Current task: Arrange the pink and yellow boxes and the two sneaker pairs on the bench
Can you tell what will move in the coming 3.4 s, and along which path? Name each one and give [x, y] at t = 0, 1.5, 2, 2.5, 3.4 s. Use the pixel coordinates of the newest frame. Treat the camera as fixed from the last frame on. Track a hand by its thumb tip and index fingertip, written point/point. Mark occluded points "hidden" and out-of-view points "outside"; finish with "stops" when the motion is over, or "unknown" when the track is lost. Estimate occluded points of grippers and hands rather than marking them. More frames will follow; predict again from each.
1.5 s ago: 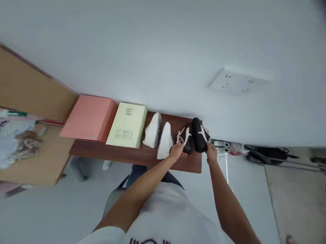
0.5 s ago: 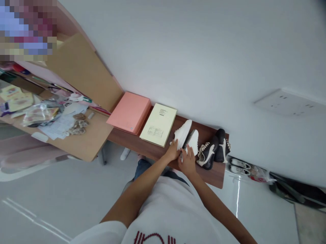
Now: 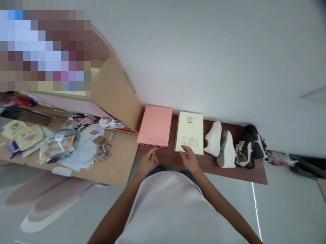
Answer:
left hand: [155, 154]/[157, 148] [148, 130]/[146, 128] [147, 127]/[149, 129] [139, 124]/[145, 128] [143, 137]/[148, 129]

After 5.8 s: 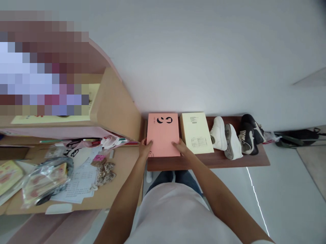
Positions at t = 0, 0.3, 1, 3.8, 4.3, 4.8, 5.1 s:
left hand: [153, 140]/[149, 139] [153, 140]/[148, 137] [186, 141]/[181, 134] [188, 138]/[187, 138] unknown
right hand: [171, 141]/[174, 137] [171, 141]/[178, 134] [202, 136]/[207, 131] [216, 136]/[212, 131] [219, 135]/[214, 131] [208, 140]/[205, 132] [205, 139]/[203, 133]

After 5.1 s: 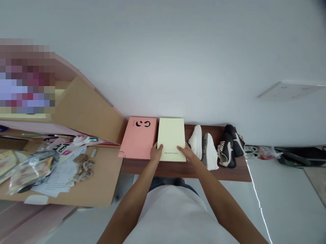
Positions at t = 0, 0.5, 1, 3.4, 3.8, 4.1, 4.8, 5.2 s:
white sneaker: [196, 142] [196, 142] [196, 142] [196, 135] [192, 136] stops
white sneaker: [210, 152] [210, 152] [210, 152] hidden [206, 137] stops
left hand: [161, 145]/[159, 142] [161, 145]/[160, 142] [165, 143]/[158, 138] [199, 150]/[198, 147] [197, 150]/[195, 148] [196, 148]/[195, 148] [214, 153]/[211, 149] [228, 164]/[223, 159]

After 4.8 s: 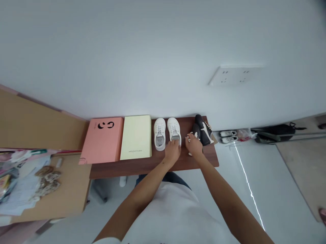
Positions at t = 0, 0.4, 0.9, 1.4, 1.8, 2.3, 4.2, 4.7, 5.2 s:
pink shoe box: [102, 140] [102, 140] [102, 140] [102, 140] [102, 140] [102, 140] [97, 144] [90, 153] [102, 145]
black sneaker with white stripe: [195, 135] [195, 140] [195, 139] [192, 131] [192, 129] [192, 128] [173, 136] stops
black sneaker with white stripe: [204, 129] [204, 129] [204, 129] [207, 130] [206, 128] [206, 128] [183, 137] stops
left hand: [179, 147]/[178, 143] [195, 155]/[192, 150] [196, 156]/[194, 155] [197, 147]/[197, 146] [197, 143]/[197, 142] [198, 144]/[196, 142] [72, 157]/[84, 157] [88, 178]/[94, 166] [83, 159]/[84, 154]
right hand: [187, 139]/[188, 137] [210, 144]/[211, 138] [207, 143]/[207, 139] [208, 144]/[207, 141] [207, 143]/[206, 141] [206, 142]/[204, 140] [103, 157]/[115, 152] [95, 165]/[121, 150] [116, 159]/[120, 154]

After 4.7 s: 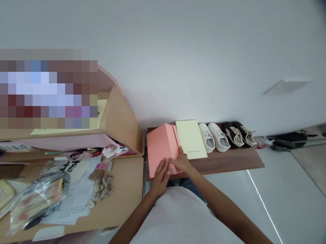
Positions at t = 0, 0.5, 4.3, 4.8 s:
pink shoe box: [163, 149] [160, 144] [168, 141] [168, 141]
white sneaker: [207, 138] [207, 138] [207, 138] [214, 136]
white sneaker: [219, 137] [219, 137] [219, 137] [227, 141]
black sneaker with white stripe: [234, 135] [234, 135] hidden [242, 141]
left hand: [167, 172]/[166, 162] [147, 158]/[144, 153] unknown
right hand: [169, 161]/[181, 149] [184, 156]/[183, 152] unknown

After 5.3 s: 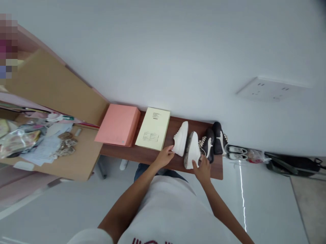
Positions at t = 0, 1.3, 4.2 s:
left hand: [173, 153]/[173, 146] [110, 132]/[108, 128] [104, 124]/[114, 129]
right hand: [193, 161]/[200, 156] [140, 144]/[147, 134] [126, 131]/[140, 130]

